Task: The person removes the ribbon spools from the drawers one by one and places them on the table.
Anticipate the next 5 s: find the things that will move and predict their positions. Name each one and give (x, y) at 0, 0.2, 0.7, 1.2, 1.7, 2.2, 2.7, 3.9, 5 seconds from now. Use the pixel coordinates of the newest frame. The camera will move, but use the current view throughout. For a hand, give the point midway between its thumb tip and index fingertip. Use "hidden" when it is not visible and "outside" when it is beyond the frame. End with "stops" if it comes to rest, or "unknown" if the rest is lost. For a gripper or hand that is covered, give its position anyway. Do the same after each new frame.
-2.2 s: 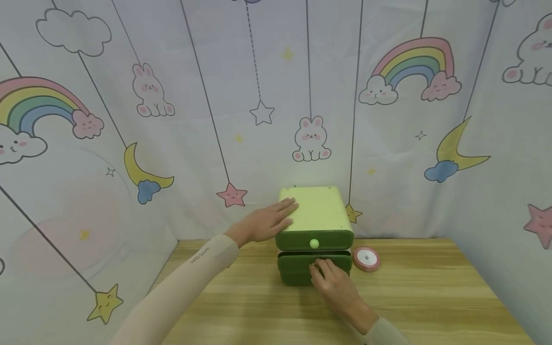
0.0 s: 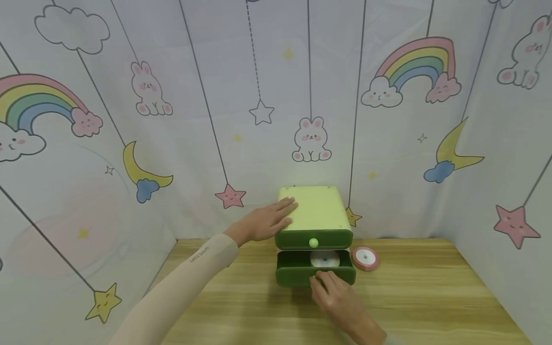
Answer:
green drawer with round knob: (315, 268) (315, 269) (317, 274) (318, 276) (318, 278) (319, 280) (319, 282) stops
right hand: (306, 280) (307, 282) (310, 290) (311, 297) (311, 301) (312, 306) (311, 310) (312, 306) (308, 287)

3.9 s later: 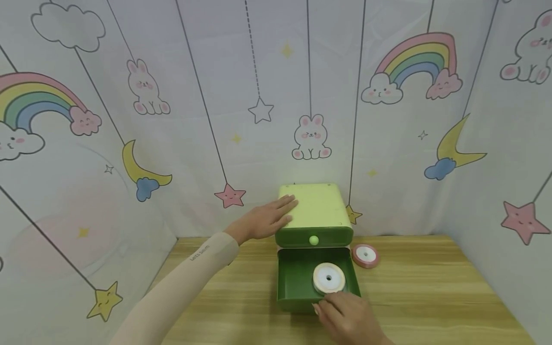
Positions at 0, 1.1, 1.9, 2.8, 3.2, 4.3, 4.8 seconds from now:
right hand: (313, 304) (308, 285) (317, 282) (315, 285) (316, 287) (316, 280) (325, 274)

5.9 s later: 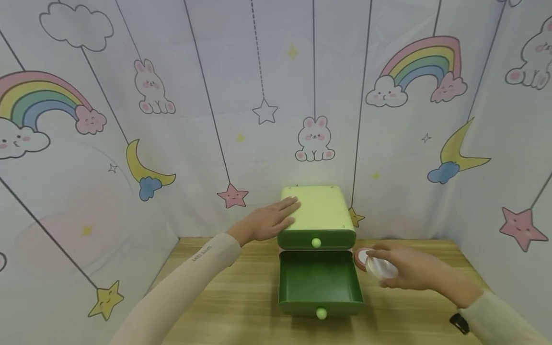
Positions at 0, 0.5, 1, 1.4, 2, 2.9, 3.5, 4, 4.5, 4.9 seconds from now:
cream ribbon spool: (381, 267) (398, 258) (402, 255) (401, 256) (402, 260) stops
right hand: (364, 269) (383, 259) (389, 256) (389, 256) (389, 257) (389, 259) (389, 257) (387, 251) (374, 255) (361, 264)

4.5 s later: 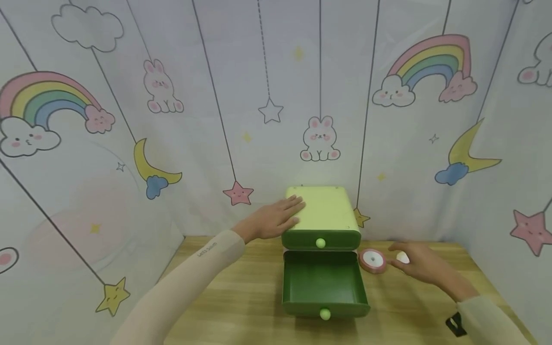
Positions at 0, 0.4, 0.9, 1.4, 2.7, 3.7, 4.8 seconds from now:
right hand: (380, 256) (366, 265) (343, 290) (327, 309) (315, 323) (317, 307) (316, 292)

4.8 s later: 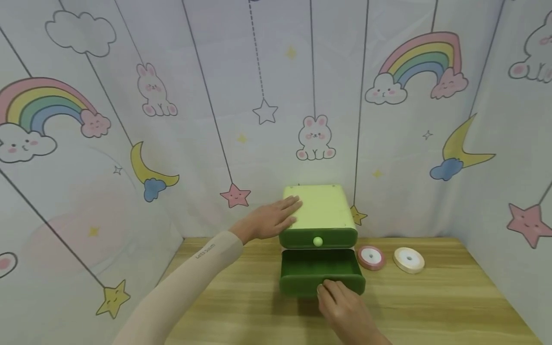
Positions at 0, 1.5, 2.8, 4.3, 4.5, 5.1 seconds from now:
green drawer with round knob: (321, 273) (320, 263) (317, 257) stops
right hand: (313, 290) (312, 268) (310, 258) (310, 265) (312, 274) (313, 277)

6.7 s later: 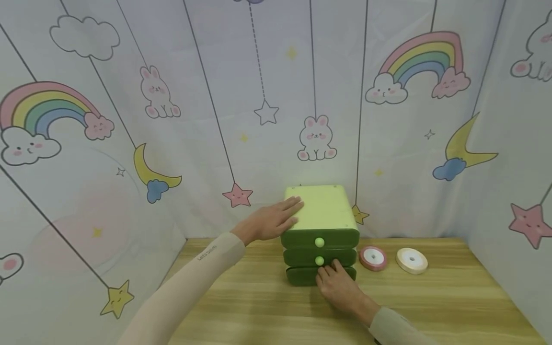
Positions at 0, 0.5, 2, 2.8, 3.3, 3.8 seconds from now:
green drawer with round knob: (321, 276) (321, 278) (322, 285) (322, 291) (322, 294) (324, 296)
right hand: (317, 276) (316, 279) (317, 293) (316, 311) (317, 317) (312, 331)

